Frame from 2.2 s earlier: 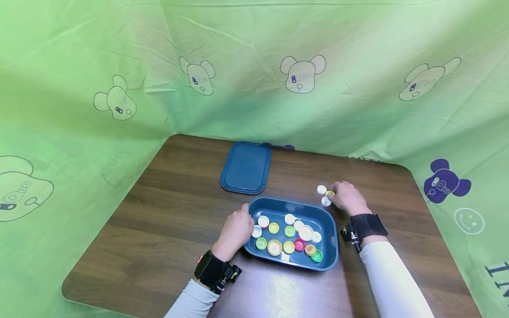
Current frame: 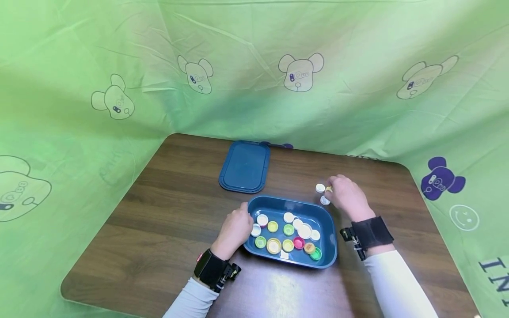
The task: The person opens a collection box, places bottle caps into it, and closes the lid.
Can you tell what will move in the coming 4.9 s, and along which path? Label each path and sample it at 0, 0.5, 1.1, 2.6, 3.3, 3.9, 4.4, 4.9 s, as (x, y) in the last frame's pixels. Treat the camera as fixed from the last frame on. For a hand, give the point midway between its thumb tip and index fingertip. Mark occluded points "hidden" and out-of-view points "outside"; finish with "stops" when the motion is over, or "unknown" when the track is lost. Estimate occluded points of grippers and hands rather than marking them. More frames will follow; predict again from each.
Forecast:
yellow bottle cap: (328, 189) (306, 207) (286, 227) (281, 234) stops
right hand: (331, 192) (308, 209) (288, 230) (316, 212) (330, 198) (327, 201) (326, 202) (331, 198)

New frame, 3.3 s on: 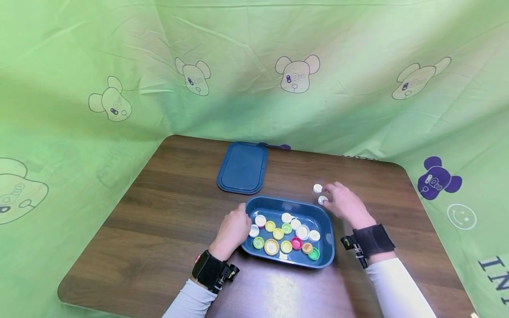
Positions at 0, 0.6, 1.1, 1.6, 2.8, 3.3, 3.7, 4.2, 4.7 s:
white bottle cap: (323, 201) (323, 201) (322, 200) (327, 196) (290, 210) (283, 213) (279, 214) (273, 215) (273, 215)
right hand: (327, 198) (324, 201) (323, 202) (328, 198) (288, 215) (279, 218) (275, 220) (282, 215) (307, 200)

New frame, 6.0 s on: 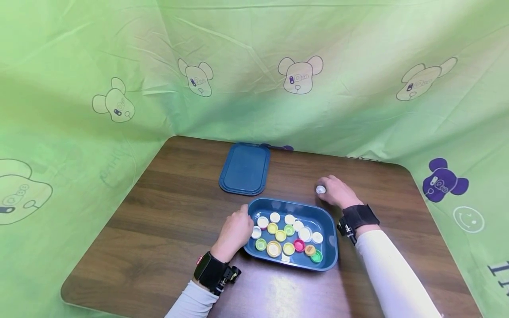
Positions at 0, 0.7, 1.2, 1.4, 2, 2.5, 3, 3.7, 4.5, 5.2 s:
white bottle cap: (321, 190) (322, 189) (324, 194) (319, 203) (308, 241) (305, 250) (299, 258) stops
right hand: (322, 191) (325, 191) (325, 197) (320, 207) (306, 247) (302, 256) (306, 250) (328, 226) (336, 230) (335, 231)

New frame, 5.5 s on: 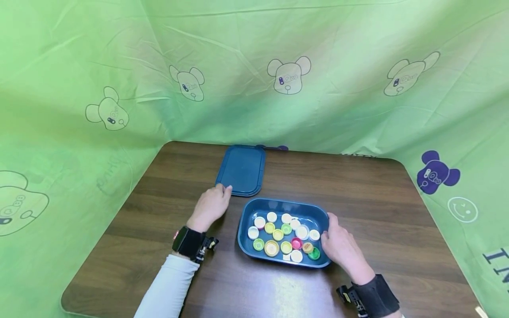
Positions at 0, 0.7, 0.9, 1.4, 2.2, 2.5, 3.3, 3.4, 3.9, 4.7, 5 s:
blue plastic box lid: (241, 170) (241, 170) (241, 170) (242, 171) (239, 169) (239, 169) (240, 157) (243, 156) (278, 169) (285, 197) (289, 197)
left hand: (226, 194) (212, 177) (213, 175) (215, 175) (215, 172) (216, 169) (220, 160) (222, 160) (246, 180) (267, 214) (265, 217)
right hand: (331, 228) (330, 228) (330, 228) (330, 228) (330, 228) (330, 228) (331, 216) (335, 209) (338, 185) (337, 193) (342, 198)

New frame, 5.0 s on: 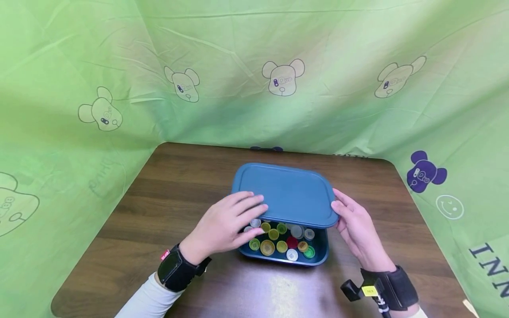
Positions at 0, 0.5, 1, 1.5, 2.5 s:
blue plastic box lid: (285, 195) (286, 211) (283, 224) (281, 227) (281, 230)
left hand: (262, 215) (239, 196) (241, 210) (241, 214) (241, 218)
right hand: (336, 197) (338, 211) (330, 226) (328, 230) (328, 233)

